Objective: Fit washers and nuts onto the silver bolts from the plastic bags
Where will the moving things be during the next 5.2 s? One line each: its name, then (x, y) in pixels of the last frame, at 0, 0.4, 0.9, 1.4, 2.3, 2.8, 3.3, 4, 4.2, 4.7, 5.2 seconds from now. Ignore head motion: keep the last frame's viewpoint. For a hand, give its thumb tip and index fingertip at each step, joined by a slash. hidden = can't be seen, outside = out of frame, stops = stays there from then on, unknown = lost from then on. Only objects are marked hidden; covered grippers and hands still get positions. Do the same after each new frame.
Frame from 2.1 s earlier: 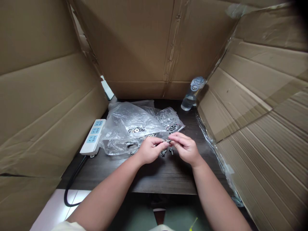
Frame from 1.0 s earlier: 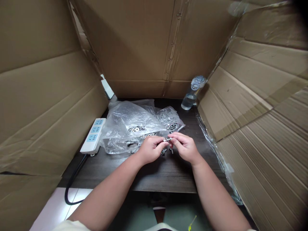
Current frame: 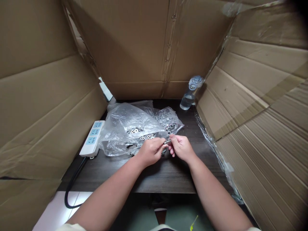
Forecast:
right hand: (170, 135)/(169, 146) (171, 144)/(167, 139) (172, 142)/(169, 144) (171, 139)/(170, 146) (170, 140)/(170, 146) (170, 141)/(170, 148) (170, 142)/(168, 144) (173, 135)/(170, 142) (170, 143)/(169, 139) (170, 142)/(168, 139) (172, 140)/(169, 138)

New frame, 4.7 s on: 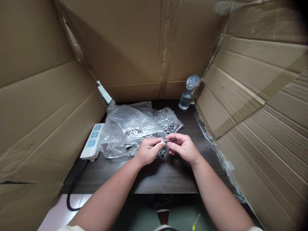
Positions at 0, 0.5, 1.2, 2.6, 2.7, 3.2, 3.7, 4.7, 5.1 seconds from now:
right hand: (168, 143)/(166, 139) (170, 141)/(167, 138) (168, 144)/(167, 141) (170, 144)/(166, 141) (169, 144)/(166, 142) (169, 137)/(173, 148) (169, 137)/(174, 148) (168, 145)/(166, 139) (169, 144)/(167, 138)

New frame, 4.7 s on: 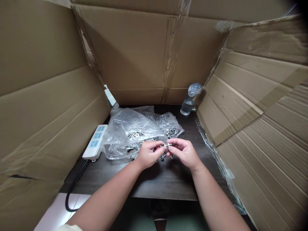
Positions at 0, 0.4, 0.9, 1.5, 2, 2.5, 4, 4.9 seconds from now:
right hand: (169, 149)/(167, 143) (170, 148)/(168, 142) (171, 147)/(169, 143) (169, 147)/(168, 144) (170, 143)/(167, 144) (170, 141)/(168, 146) (170, 145)/(168, 142) (168, 146)/(168, 144)

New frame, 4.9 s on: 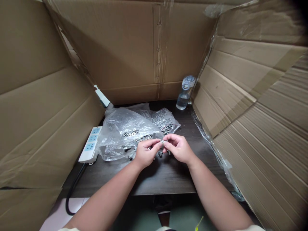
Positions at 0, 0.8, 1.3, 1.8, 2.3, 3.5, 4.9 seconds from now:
left hand: (162, 144)/(163, 144) (161, 144)/(164, 143) (162, 146)/(167, 143) (162, 145)/(166, 145) (161, 144)/(163, 144) (156, 137)/(159, 139) (164, 165)/(169, 164)
right hand: (163, 143)/(164, 142) (162, 143)/(162, 143) (163, 138)/(163, 147) (163, 140)/(166, 149) (166, 141)/(168, 147) (161, 146)/(163, 151) (166, 141)/(163, 145)

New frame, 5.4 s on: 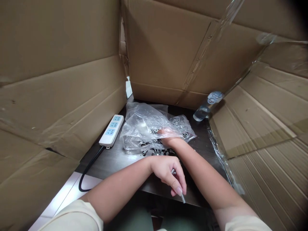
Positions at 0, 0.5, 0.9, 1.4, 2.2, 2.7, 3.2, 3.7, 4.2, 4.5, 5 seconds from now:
silver bolt: (182, 196) (183, 172) (184, 144) (183, 143) (191, 182) (187, 187) (181, 172) (184, 142) (183, 144) stops
silver washer: hidden hidden (188, 144) (185, 143) (189, 179) (185, 184) (180, 169) hidden hidden hidden hidden
left hand: (185, 196)/(188, 198) (182, 167)/(186, 169) (183, 144)/(183, 142) (183, 145)/(184, 143) (189, 175)/(194, 178) (189, 182)/(193, 188) (180, 166)/(185, 171) (183, 142)/(183, 142) (183, 143)/(183, 142) (181, 144)/(183, 143) (181, 148)/(187, 146)

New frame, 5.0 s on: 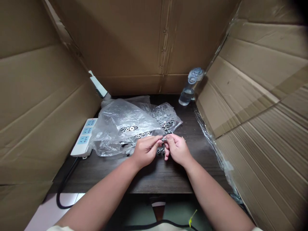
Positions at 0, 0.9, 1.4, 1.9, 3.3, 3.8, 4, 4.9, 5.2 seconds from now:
right hand: (167, 135)/(165, 144) (169, 134)/(165, 146) (166, 142)/(162, 138) (170, 136)/(163, 141) (166, 137)/(162, 146) (165, 140)/(163, 138) (167, 135)/(166, 145) (169, 133)/(165, 143) (165, 140)/(164, 139)

